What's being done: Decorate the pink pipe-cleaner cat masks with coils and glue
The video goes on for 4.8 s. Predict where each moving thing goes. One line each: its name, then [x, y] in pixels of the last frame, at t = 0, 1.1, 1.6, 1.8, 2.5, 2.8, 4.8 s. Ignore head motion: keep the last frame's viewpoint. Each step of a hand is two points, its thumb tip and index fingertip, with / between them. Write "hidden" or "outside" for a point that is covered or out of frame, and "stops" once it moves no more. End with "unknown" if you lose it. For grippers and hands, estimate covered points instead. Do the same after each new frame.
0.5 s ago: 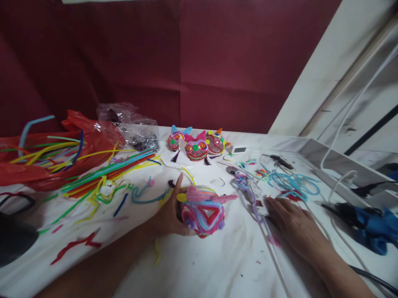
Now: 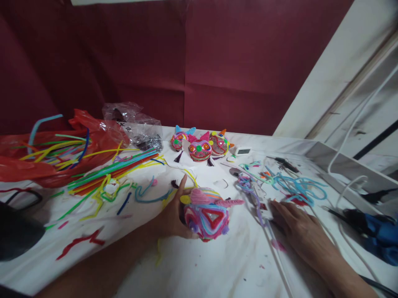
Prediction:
right hand: [277, 213]/[268, 204] [280, 215]/[268, 204] [279, 215]/[268, 204] [279, 214]/[269, 204] [279, 215]/[268, 204] [279, 215]/[268, 204] [227, 208]/[215, 209]

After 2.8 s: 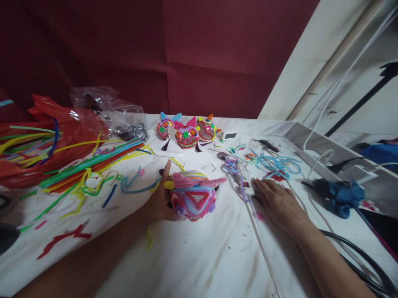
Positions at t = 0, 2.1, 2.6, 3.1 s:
right hand: [259, 191]/[250, 183] [210, 189]/[200, 191] [208, 176]/[201, 177] [185, 127]/[182, 121]

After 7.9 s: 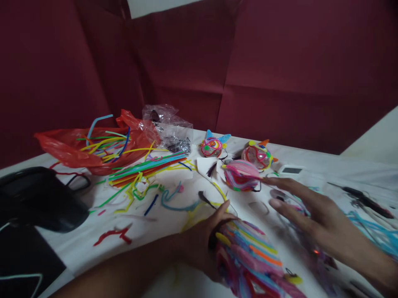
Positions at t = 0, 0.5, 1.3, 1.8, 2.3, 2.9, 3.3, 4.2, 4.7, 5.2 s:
rainbow-striped pipe-cleaner cat mask with long pink ears: [250, 258] [249, 265] [249, 261] [246, 252] [247, 253] [248, 252] [253, 263] [262, 271] [292, 266] [291, 268]
left hand: outside/[226, 199] outside/[230, 195] outside/[229, 191] [234, 288]/[227, 190] [237, 288]/[230, 191] [241, 294]/[228, 192] outside/[221, 191] outside/[231, 199] [212, 224]/[214, 183] [208, 206]/[216, 203]

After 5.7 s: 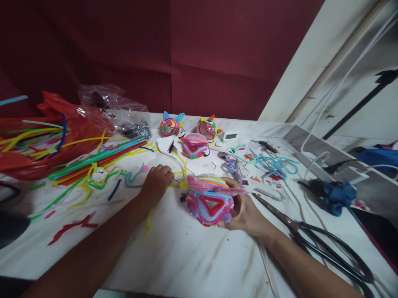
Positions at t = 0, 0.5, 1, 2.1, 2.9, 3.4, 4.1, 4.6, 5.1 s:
rainbow-striped pipe-cleaner cat mask with long pink ears: [209, 199] [206, 207] [204, 208] [206, 213] stops
white hot glue gun: [233, 169] [233, 169] [233, 169] [233, 169] [233, 169] [233, 169] [242, 176] [278, 167] [277, 196]
dark tassel with cord loop: [173, 174] [176, 173] [192, 187] [194, 205] [194, 209] [194, 211] [195, 213] [196, 214] [198, 217]
left hand: [171, 176]/[173, 183] [180, 172]/[181, 175] [192, 182]/[194, 186] [188, 197]/[196, 199] [185, 198]/[192, 200] [184, 198]/[192, 201] [186, 200]/[194, 204] [188, 201]/[195, 205] [189, 204]/[195, 207]
right hand: [215, 230]/[213, 178] [214, 234]/[210, 184] [218, 239]/[210, 185] [257, 195]/[259, 201] [298, 215]/[292, 212] [302, 226]/[292, 221] [262, 187]/[249, 178] [286, 183]/[276, 182] [288, 216]/[287, 220]

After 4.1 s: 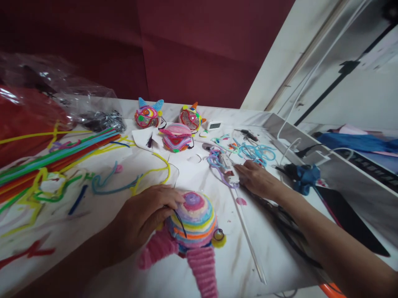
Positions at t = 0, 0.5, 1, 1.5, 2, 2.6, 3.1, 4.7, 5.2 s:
white hot glue gun: [226, 168] [263, 159] [264, 192] [250, 196] [252, 197] [250, 196] [251, 195] [270, 178] [226, 167]
dark tassel with cord loop: [178, 220] [180, 222] [182, 225] [183, 227] [183, 227] [183, 227] [183, 228] [183, 228] [183, 224]
left hand: [167, 206]/[177, 210] [170, 207]/[179, 210] [171, 211]/[178, 213] [172, 212]/[181, 212] [173, 213]/[181, 213] [172, 214]/[181, 214] [173, 214]/[180, 215] [171, 215]/[180, 215] [171, 209]/[179, 211]
right hand: [245, 176]/[233, 169] [268, 172]/[259, 172] [273, 207]/[271, 210] [265, 215]/[263, 221] [265, 216]/[258, 218] [261, 215]/[252, 217] [256, 212]/[251, 216] [262, 201]/[259, 203] [237, 179]/[227, 170]

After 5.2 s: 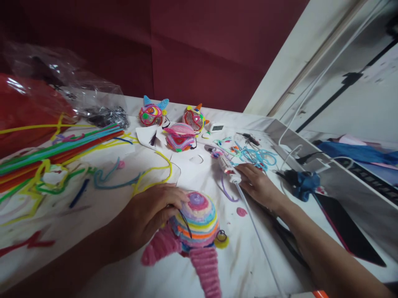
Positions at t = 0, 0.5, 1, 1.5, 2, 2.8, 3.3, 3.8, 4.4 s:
white hot glue gun: [228, 169] [216, 159] stops
dark tassel with cord loop: [186, 223] [182, 208] [172, 202] [210, 174] [221, 180] [201, 189] [200, 191] stops
left hand: [175, 207]/[183, 209] [176, 201]/[180, 203] [176, 201]/[180, 202] [178, 206]/[182, 197] [178, 208]/[182, 198] [179, 209]/[182, 199] [177, 209]/[182, 204] stops
right hand: [239, 182]/[229, 172] [221, 191]/[212, 190] [176, 212]/[173, 224] [217, 143]/[225, 147] [208, 173]/[206, 170] [202, 186]/[200, 192] [203, 189]/[201, 197] [202, 189]/[198, 198] [203, 189]/[196, 196]

